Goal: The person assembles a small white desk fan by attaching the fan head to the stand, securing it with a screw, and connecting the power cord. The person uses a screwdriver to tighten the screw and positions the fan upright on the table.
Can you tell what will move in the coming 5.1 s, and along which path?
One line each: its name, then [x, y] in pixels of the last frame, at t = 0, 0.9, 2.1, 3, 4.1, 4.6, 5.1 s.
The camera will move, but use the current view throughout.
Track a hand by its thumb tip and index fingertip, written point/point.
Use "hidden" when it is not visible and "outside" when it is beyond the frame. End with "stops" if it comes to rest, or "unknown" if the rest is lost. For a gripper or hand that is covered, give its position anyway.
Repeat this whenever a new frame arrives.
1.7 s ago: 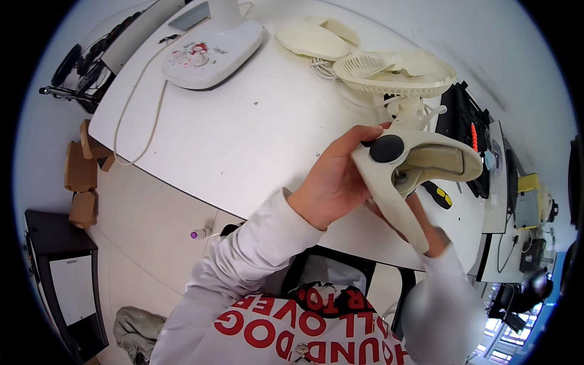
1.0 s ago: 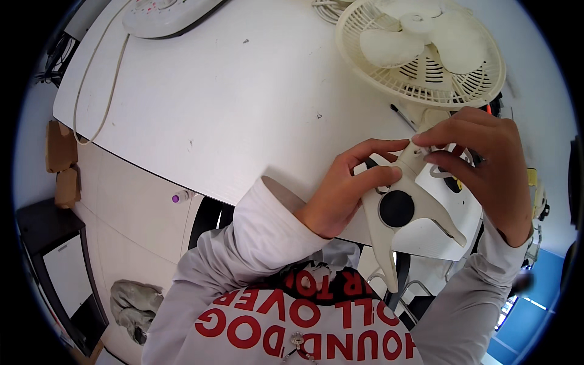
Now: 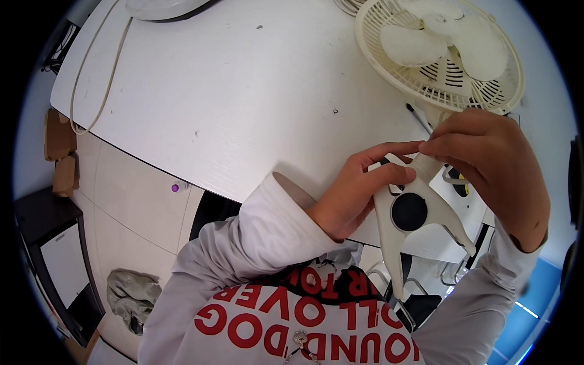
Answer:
cream clip-on fan: [443, 100] [440, 95] [441, 112] [440, 111] [438, 107] [446, 111] [441, 109]
left hand: [409, 172]/[419, 150] [403, 165]/[415, 143] [409, 153]/[408, 140] [405, 156]/[403, 143] [403, 156]/[405, 139] [421, 155]/[414, 144] [408, 155]/[407, 145]
right hand: [450, 160]/[436, 148] [440, 160]/[435, 137] outside/[495, 364] [499, 363]/[501, 355] [506, 354]/[503, 350] [509, 351]/[504, 349] [512, 347]/[504, 347]

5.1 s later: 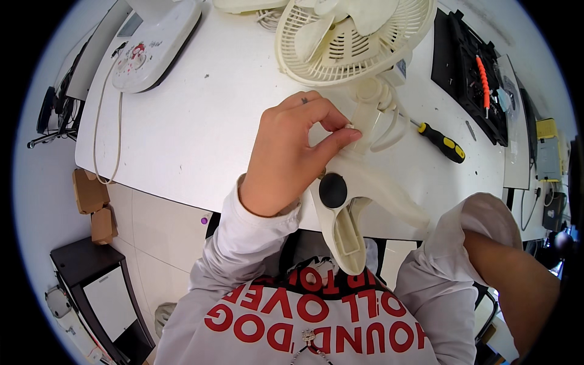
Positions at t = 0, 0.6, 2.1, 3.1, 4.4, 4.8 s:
cream clip-on fan: [365, 78] [364, 78] [356, 60] [428, 22] [468, 49] [462, 52]
small white screw knob: [350, 128] [347, 130] [348, 101] [376, 109] [380, 131] [380, 137]
left hand: [348, 136]/[340, 127] [348, 140]/[334, 129] [360, 132]/[344, 128] [335, 134]/[344, 92] [336, 131]/[325, 89] [318, 118]/[355, 119]

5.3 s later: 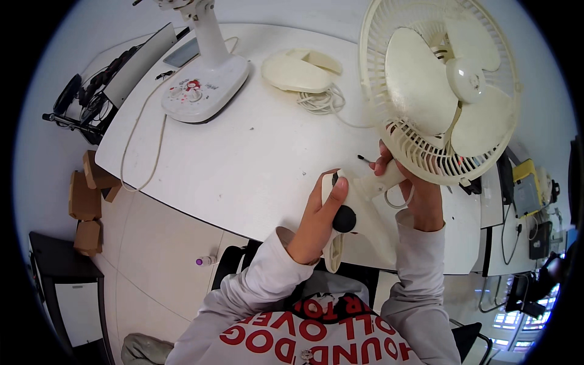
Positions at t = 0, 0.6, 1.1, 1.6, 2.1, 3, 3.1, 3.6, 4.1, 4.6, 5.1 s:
cream clip-on fan: [429, 131] [421, 128] [402, 128] [403, 130] [398, 134] [400, 135] [400, 136] [422, 139] [419, 136] [422, 136] [441, 138]
small white screw knob: [378, 187] [374, 185] [358, 185] [358, 186] [357, 190] [358, 190] [358, 190] [374, 192] [374, 190] [374, 192] hidden
left hand: [341, 179]/[353, 176] [349, 188]/[335, 162] [358, 194]/[353, 183] [358, 193]/[351, 186] [357, 197]/[352, 190] [354, 198]/[350, 192] [354, 198]/[350, 191] [338, 198]/[329, 169] [331, 194]/[333, 173] [330, 192]/[334, 172] [346, 201]/[332, 161]
right hand: [397, 159]/[388, 130] [387, 158]/[383, 130] [373, 165]/[374, 146] [372, 169]/[371, 149] [367, 177]/[374, 147] [368, 175]/[370, 153] [369, 174]/[371, 154] [393, 165]/[391, 134] [391, 161]/[389, 124] [393, 166]/[388, 125] [410, 172]/[397, 127]

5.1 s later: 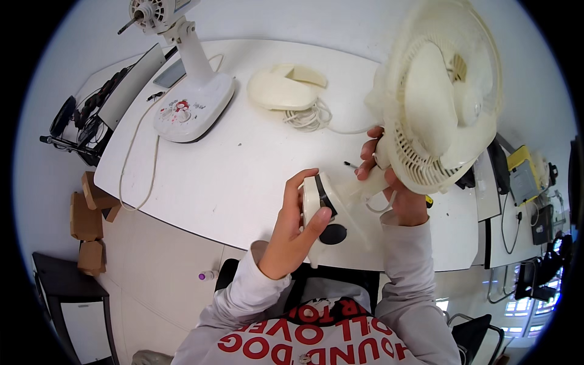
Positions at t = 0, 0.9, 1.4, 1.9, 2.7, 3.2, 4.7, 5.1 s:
cream clip-on fan: [418, 137] [402, 127] [378, 103] [377, 116] [352, 113] [347, 111] [320, 108] [326, 118]
left hand: [329, 208]/[314, 170] [309, 205]/[295, 169] [276, 179]/[307, 170] [305, 187]/[312, 169] [279, 188]/[294, 168] [264, 180]/[290, 164] [244, 182]/[284, 188] [238, 192]/[288, 196]
right hand: [388, 173]/[375, 131] [376, 185]/[372, 139] [405, 157]/[399, 143] [334, 183]/[337, 163] [444, 136]/[433, 122] [425, 101]/[409, 88] [414, 113]/[373, 88] [411, 125]/[395, 96]

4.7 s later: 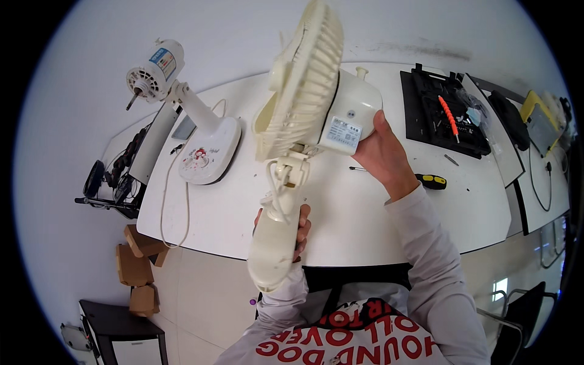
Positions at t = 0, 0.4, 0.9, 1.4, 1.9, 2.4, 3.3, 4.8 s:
cream clip-on fan: [301, 128] [305, 135] [316, 135] [303, 137] [314, 134] [356, 104] [368, 41] [431, 43]
cream oval fan base: [260, 123] [260, 123] [260, 123] [260, 123] [260, 123] [260, 123] [260, 123] [234, 84]
coiled white power cord: [288, 147] [288, 147] [288, 147] [288, 147] [288, 147] [288, 147] [286, 173] [317, 171]
left hand: [260, 206]/[293, 203] [254, 214]/[299, 210] [271, 210]/[295, 188] [276, 218]/[316, 207] [281, 212]/[325, 201] [331, 190]/[342, 164] [320, 214]/[333, 209] [239, 110]/[224, 77]
right hand: [381, 103]/[345, 93] [372, 117]/[366, 93] [376, 125]/[385, 100] [365, 141]/[374, 105] [336, 194]/[341, 148] [342, 181]/[352, 150] [368, 94]/[368, 76] [392, 83]/[389, 75]

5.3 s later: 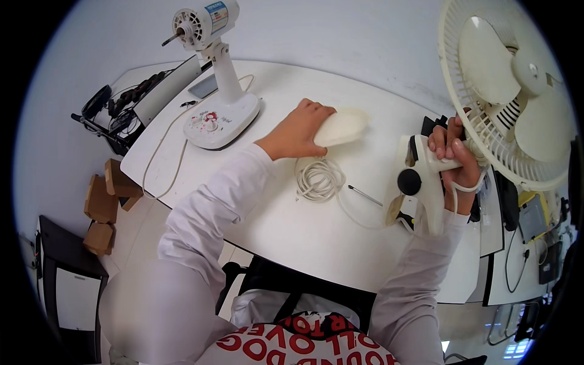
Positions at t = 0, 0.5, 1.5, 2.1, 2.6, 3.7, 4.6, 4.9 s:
cream clip-on fan: [497, 119] [488, 118] [392, 67] [330, 63] [332, 59] [336, 98] [309, 97] [300, 92]
cream oval fan base: [338, 128] [321, 135] [316, 163] stops
coiled white power cord: [319, 180] [327, 203] [353, 239] stops
left hand: [319, 146]/[332, 110] [300, 155]/[325, 127] [281, 56]/[316, 53] [245, 44]/[268, 30] [261, 48]/[279, 36] [259, 49]/[276, 49] [208, 71]/[244, 58] [258, 90]/[267, 88]
right hand: [456, 144]/[453, 120] [478, 169]/[468, 131] [374, 139]/[361, 118] [369, 140]/[353, 139] [367, 132]/[350, 158] [372, 154]/[371, 155] [367, 135]/[365, 147] [365, 134]/[358, 145]

